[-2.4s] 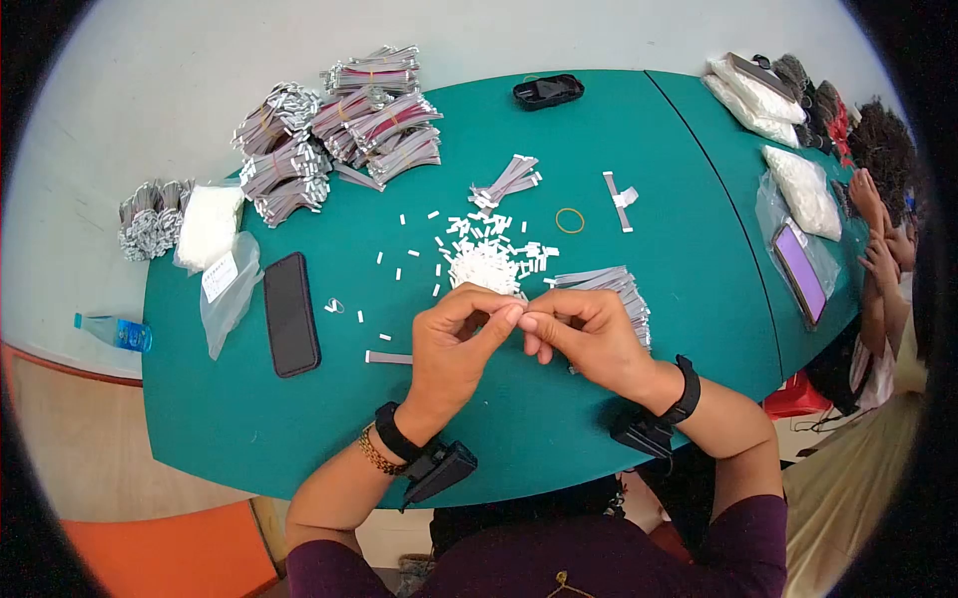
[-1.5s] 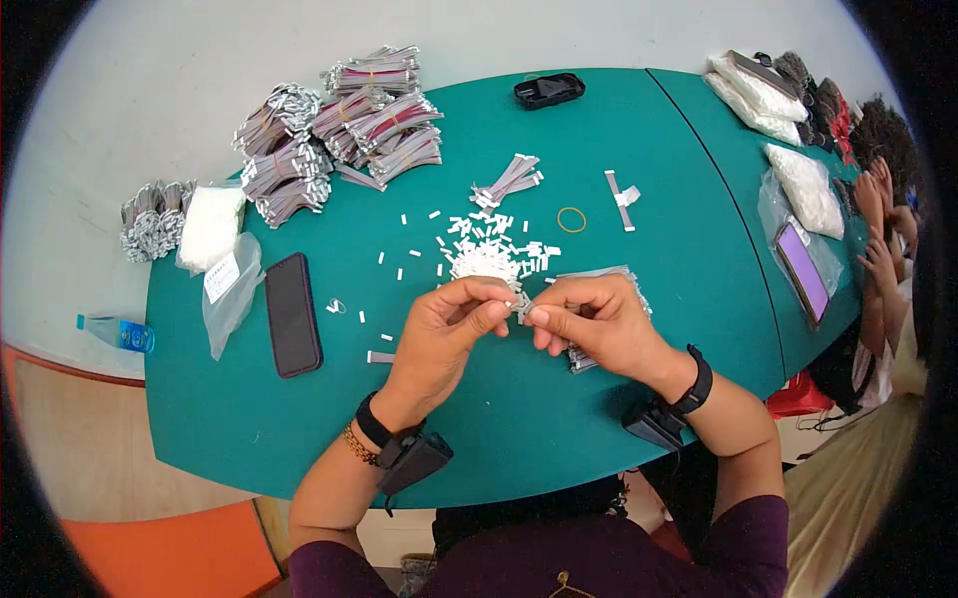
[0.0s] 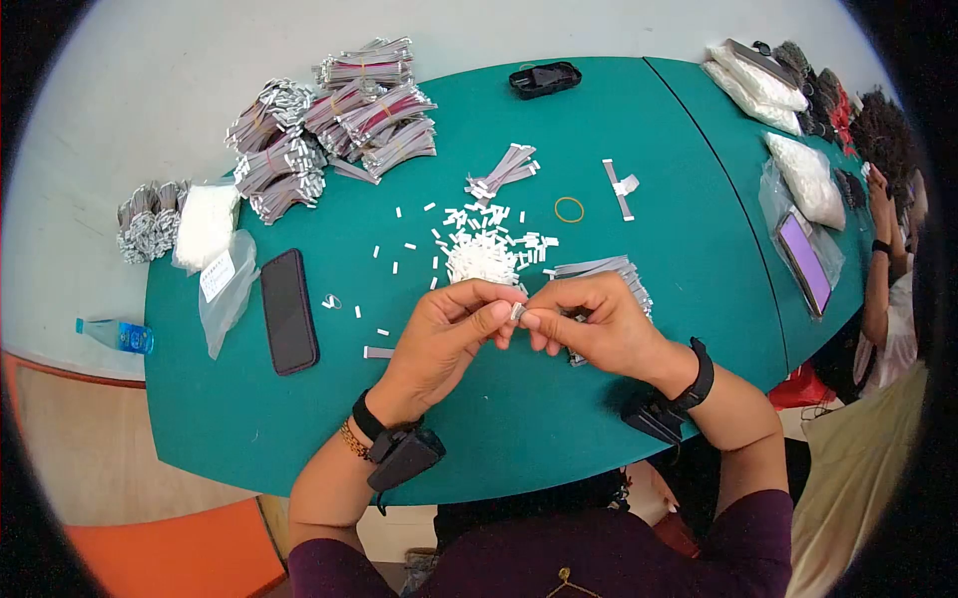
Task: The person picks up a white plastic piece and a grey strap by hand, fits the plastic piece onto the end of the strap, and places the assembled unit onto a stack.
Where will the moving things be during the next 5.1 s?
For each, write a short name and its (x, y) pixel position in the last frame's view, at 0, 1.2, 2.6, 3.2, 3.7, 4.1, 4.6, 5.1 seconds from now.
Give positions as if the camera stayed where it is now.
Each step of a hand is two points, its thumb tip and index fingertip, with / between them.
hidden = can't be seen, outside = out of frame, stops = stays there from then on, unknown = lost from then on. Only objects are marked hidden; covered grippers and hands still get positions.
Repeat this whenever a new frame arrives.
right hand: (532, 320)/(526, 333) (531, 323)/(528, 336) (529, 320)/(534, 338) (530, 319)/(535, 337) (528, 321)/(537, 339) (530, 322)/(540, 341) (533, 323)/(552, 342) (531, 321)/(541, 341)

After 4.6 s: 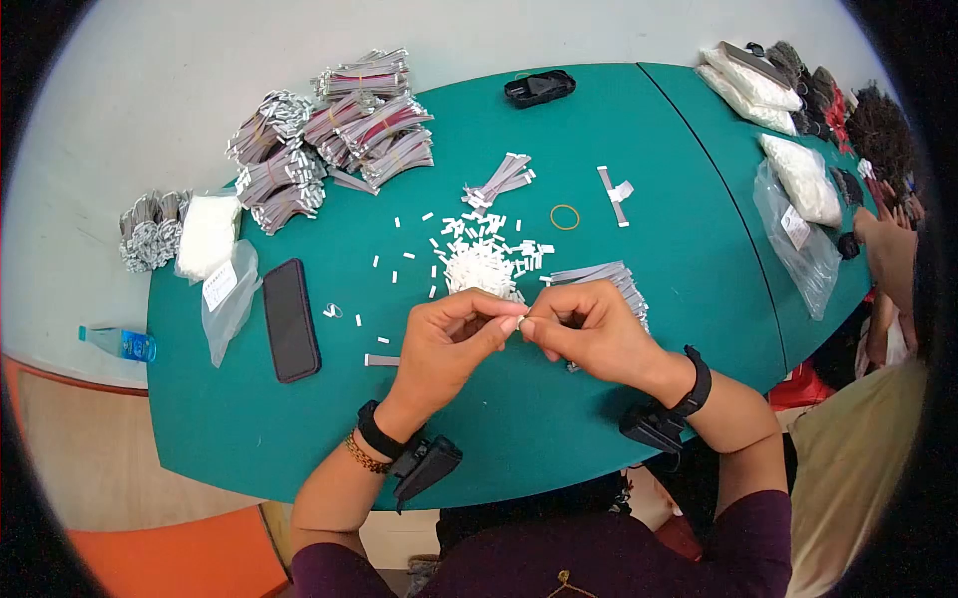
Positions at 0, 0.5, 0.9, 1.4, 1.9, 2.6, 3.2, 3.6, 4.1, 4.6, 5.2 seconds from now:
grey ribbon strap: (528, 320) (526, 321) (525, 317) (523, 315) (515, 326) (517, 333) (516, 326) (515, 321) (518, 317) (550, 284) (543, 327)
small white plastic piece: (521, 321) (518, 322) (519, 317) (517, 315) hidden hidden hidden hidden hidden (537, 325) (548, 342)
left hand: (512, 323)/(520, 310) (511, 323)/(519, 311) (512, 320)/(520, 307) (507, 310)/(517, 298) (510, 315)/(503, 334) (515, 316)/(507, 342) (511, 309)/(508, 342) (504, 307)/(503, 339) (508, 309)/(501, 335) (539, 334)/(536, 336) (510, 305)/(511, 293)
right hand: (528, 329)/(547, 348) (526, 327)/(536, 346) (526, 323)/(534, 343) (526, 322)/(530, 337) (520, 332)/(529, 352) (521, 333)/(526, 357) (522, 332)/(532, 355) (521, 326)/(533, 351) (522, 328)/(531, 349) (565, 252)/(560, 263) (530, 306)/(526, 318)

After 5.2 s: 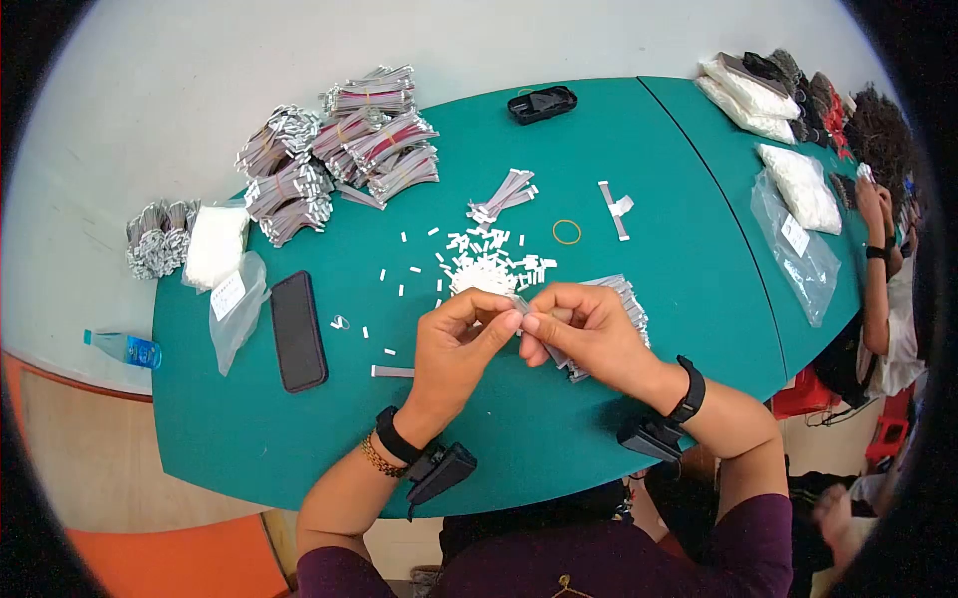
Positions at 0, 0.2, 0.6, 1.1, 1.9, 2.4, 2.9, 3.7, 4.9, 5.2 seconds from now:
grey ribbon strap: (545, 338) (543, 338) (543, 340) (543, 340) (541, 343) (540, 344) (540, 347) (525, 324) (527, 318) (533, 303)
small white plastic piece: (550, 353) (553, 358) (560, 368) (558, 369) (559, 370) (557, 372) hidden hidden hidden hidden
left hand: (513, 317)/(514, 306) (512, 317)/(513, 309) (510, 317)/(513, 311) (510, 313)/(517, 310) (510, 315)/(517, 309) (510, 316)/(516, 310) (508, 313)/(520, 312) (510, 315)/(514, 310) (511, 311)/(515, 308) (496, 339)/(494, 329)

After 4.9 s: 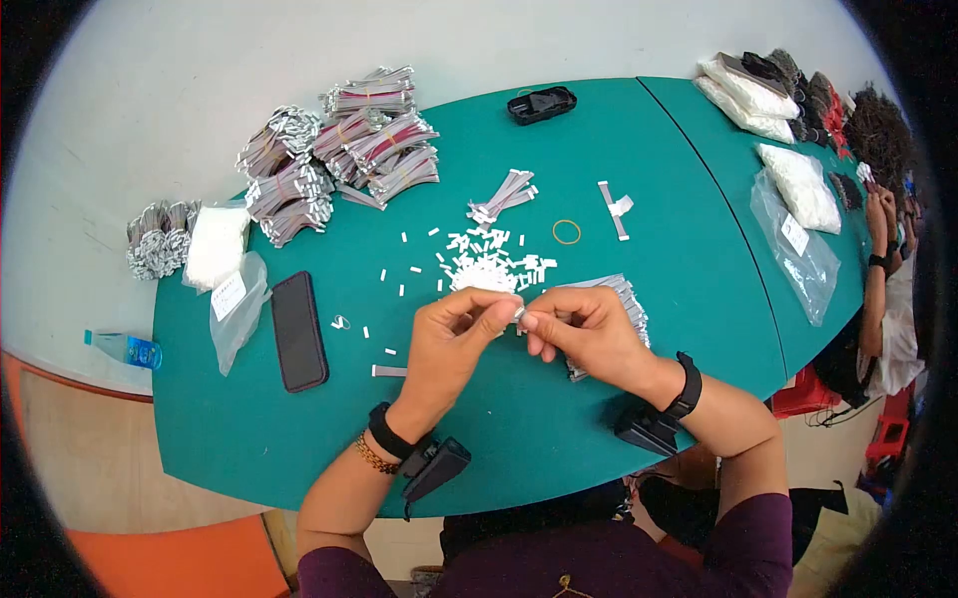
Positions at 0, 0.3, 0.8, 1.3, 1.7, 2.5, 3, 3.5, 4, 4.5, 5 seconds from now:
small white plastic piece: hidden hidden hidden (506, 314) (508, 319) (516, 324) stops
left hand: (511, 310)/(515, 307) (496, 339)/(494, 329) (501, 335)/(497, 330) (497, 318)/(509, 305) (498, 319)/(511, 308) (505, 324)/(518, 312) (506, 326)/(520, 314) stops
right hand: (530, 318)/(527, 333) (539, 303)/(533, 320) (539, 305)/(535, 320) (533, 322)/(529, 336) (530, 331)/(528, 344) (530, 333)/(528, 345) (531, 332)/(531, 346) (532, 333)/(532, 347) (532, 334)/(537, 351) stops

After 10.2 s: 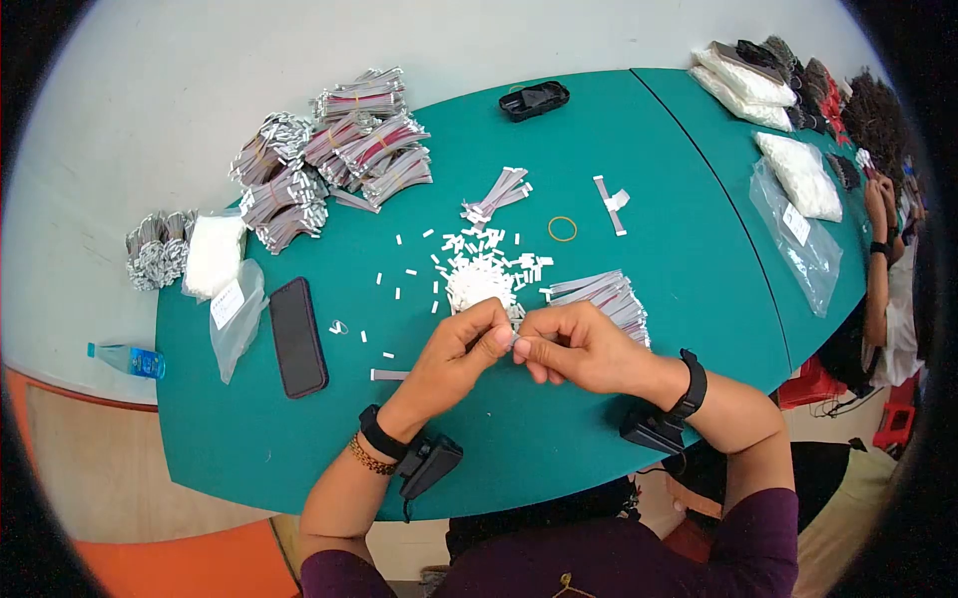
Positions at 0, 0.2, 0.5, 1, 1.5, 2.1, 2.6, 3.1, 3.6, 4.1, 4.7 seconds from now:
grey ribbon strap: (516, 341) (517, 342) (515, 335) (514, 333) (456, 335) (394, 365) stops
small white plastic piece: hidden hidden hidden hidden (501, 348) (432, 364) hidden hidden hidden hidden hidden
grey ribbon strap: hidden hidden hidden hidden hidden hidden (573, 323) (575, 277) (557, 283) (540, 328) (538, 341)
left hand: (512, 330)/(500, 348) (513, 331)/(500, 352) (512, 324)/(504, 347) (507, 318)/(500, 335) (416, 311)/(407, 334) (418, 344)/(397, 347) (496, 330)/(498, 318) (516, 337)/(518, 321) (515, 319)/(510, 314) (501, 311)/(504, 305) (504, 318)/(509, 310)
right hand: (519, 346)/(526, 367) (520, 349)/(529, 367) (521, 340)/(524, 360) (521, 339)/(521, 360) (561, 258)/(547, 274) (565, 260)/(562, 271) (582, 318)/(578, 313) (580, 272)/(581, 271) (557, 281)/(539, 263) (529, 312)/(524, 312) (522, 321)/(518, 326)

